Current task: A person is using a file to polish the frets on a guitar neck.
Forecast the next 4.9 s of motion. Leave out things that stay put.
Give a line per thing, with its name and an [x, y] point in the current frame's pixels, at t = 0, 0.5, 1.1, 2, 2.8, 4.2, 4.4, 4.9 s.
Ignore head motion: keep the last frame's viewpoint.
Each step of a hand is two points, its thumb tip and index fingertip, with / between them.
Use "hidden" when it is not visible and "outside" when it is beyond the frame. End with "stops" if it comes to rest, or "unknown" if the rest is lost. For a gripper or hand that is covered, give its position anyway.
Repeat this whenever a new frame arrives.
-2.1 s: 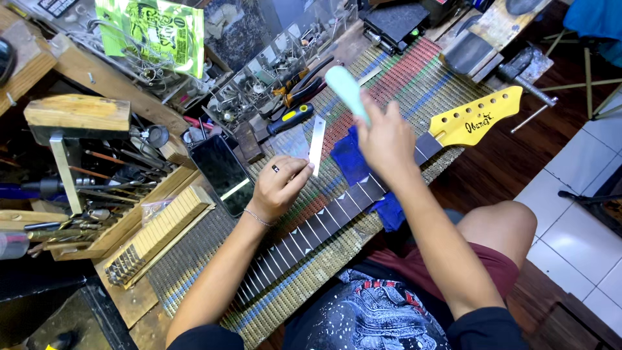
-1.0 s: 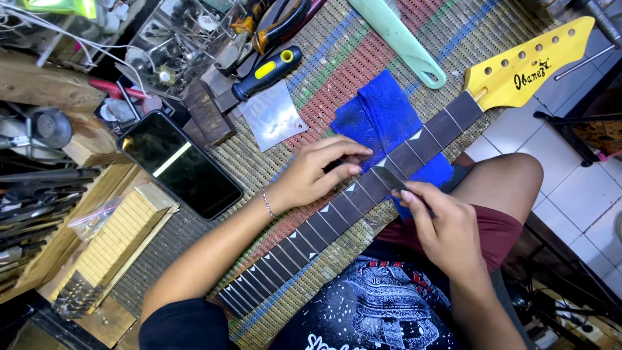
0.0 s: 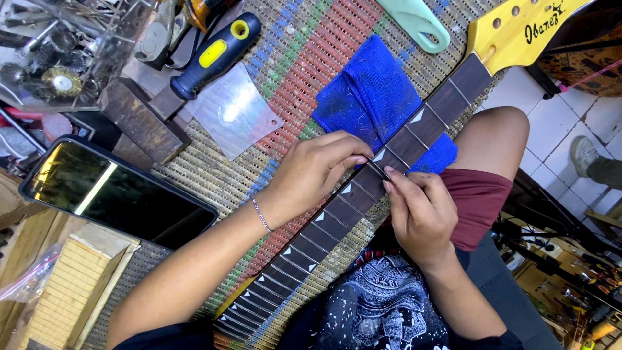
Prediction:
left hand: [364, 158]/[373, 157] [357, 151]/[366, 153] [354, 150]/[366, 154] [353, 150]/[366, 153] [352, 150]/[362, 154] [346, 150]/[360, 153] stops

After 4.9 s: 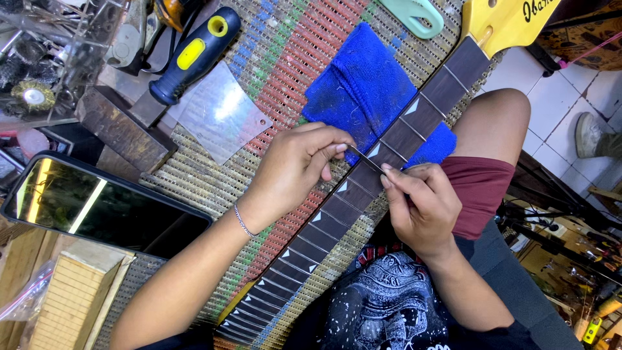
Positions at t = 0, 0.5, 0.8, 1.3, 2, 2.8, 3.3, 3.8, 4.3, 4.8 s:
flat steel blade: [366, 158] [365, 159] [366, 158] [364, 158] [370, 177] [372, 182] [369, 186] stops
left hand: [338, 144]/[355, 148] [336, 145]/[352, 150] [338, 143]/[353, 144] [337, 144]/[353, 146] [354, 163]/[347, 162] [364, 186]/[356, 153] [373, 215]/[356, 168] [365, 202]/[351, 167] stops
right hand: [386, 175]/[386, 168] [385, 173]/[383, 168] [387, 173]/[387, 167] [384, 174]/[383, 168] [385, 186]/[384, 192] [382, 206]/[376, 216] [381, 208]/[373, 215] stops

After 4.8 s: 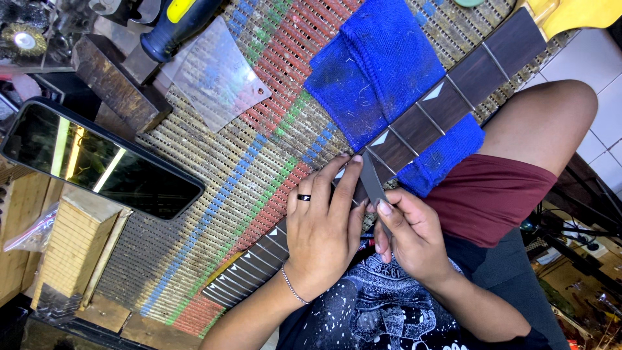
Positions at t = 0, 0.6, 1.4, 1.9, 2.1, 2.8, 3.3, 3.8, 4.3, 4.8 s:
flat steel blade: [372, 181] [377, 184] [384, 191] [394, 202] [389, 204] [382, 184] [389, 191] [387, 195] [394, 187] [394, 188]
left hand: [365, 198]/[358, 159] [363, 200]/[363, 162] [361, 199]/[371, 171] [356, 203]/[384, 178] [363, 199]/[375, 181] [364, 198]/[365, 168] [362, 198]/[375, 173] [363, 201]/[369, 179] [365, 200]/[374, 172] [361, 199]/[376, 174]
right hand: [381, 205]/[370, 211] [388, 209]/[374, 213] [396, 213]/[382, 220] [404, 223]/[390, 230] [404, 224]/[391, 232] [397, 205]/[383, 215] [403, 211]/[388, 217] [404, 212]/[391, 222] [414, 204]/[399, 213] [412, 202]/[399, 211]

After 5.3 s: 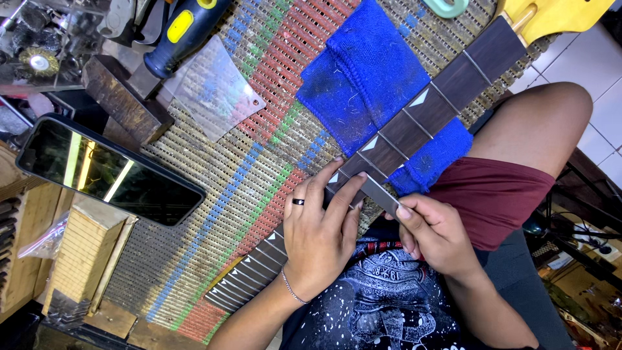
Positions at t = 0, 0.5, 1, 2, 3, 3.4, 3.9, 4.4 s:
flat steel blade: [382, 196] [398, 185] [390, 190] [431, 188] [399, 160] stops
left hand: [356, 203]/[361, 177] [357, 204]/[361, 171] [358, 203]/[368, 176] [363, 204]/[366, 172] [383, 175]/[361, 142] [385, 188]/[361, 148] [382, 177]/[368, 146] [381, 178]/[368, 147]
right hand: [400, 210]/[388, 219] [417, 207]/[405, 211] [411, 205]/[396, 215] [433, 207]/[420, 205] [424, 183]/[417, 159] [426, 173]/[411, 155] [430, 174]/[409, 158] [436, 175]/[410, 159]

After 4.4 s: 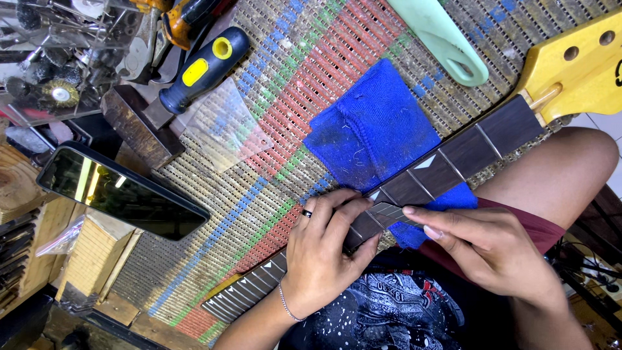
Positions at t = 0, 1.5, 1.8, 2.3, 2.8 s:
right hand: [433, 236]/[410, 215] [434, 238]/[418, 217] [432, 242]/[414, 220] [426, 243]/[413, 220] [423, 245]/[413, 221]

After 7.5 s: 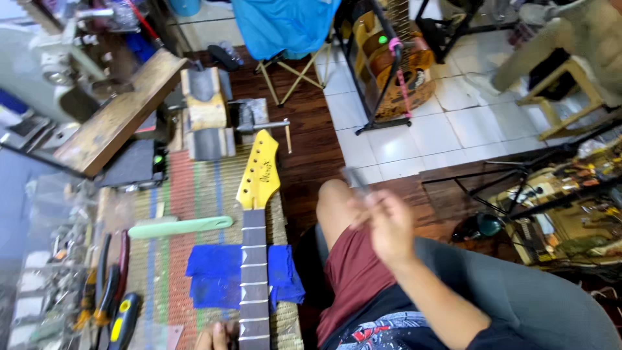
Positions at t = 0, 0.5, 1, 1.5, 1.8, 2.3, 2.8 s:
flat steel blade: [357, 183] [285, 273] [283, 274] [260, 288] [245, 298] [230, 305] [231, 305]
left hand: [215, 325]/[231, 339] [208, 329]/[207, 310] [219, 333]/[229, 322] [225, 313]/[230, 304] [219, 311]/[209, 293] [216, 309]/[217, 299] [212, 307]/[214, 300]
right hand: [369, 197]/[365, 204] [302, 279]/[297, 269] [295, 284]/[291, 275] [372, 192]/[376, 188] [259, 307]/[250, 299] [245, 307]/[239, 304] [247, 307]/[242, 304]

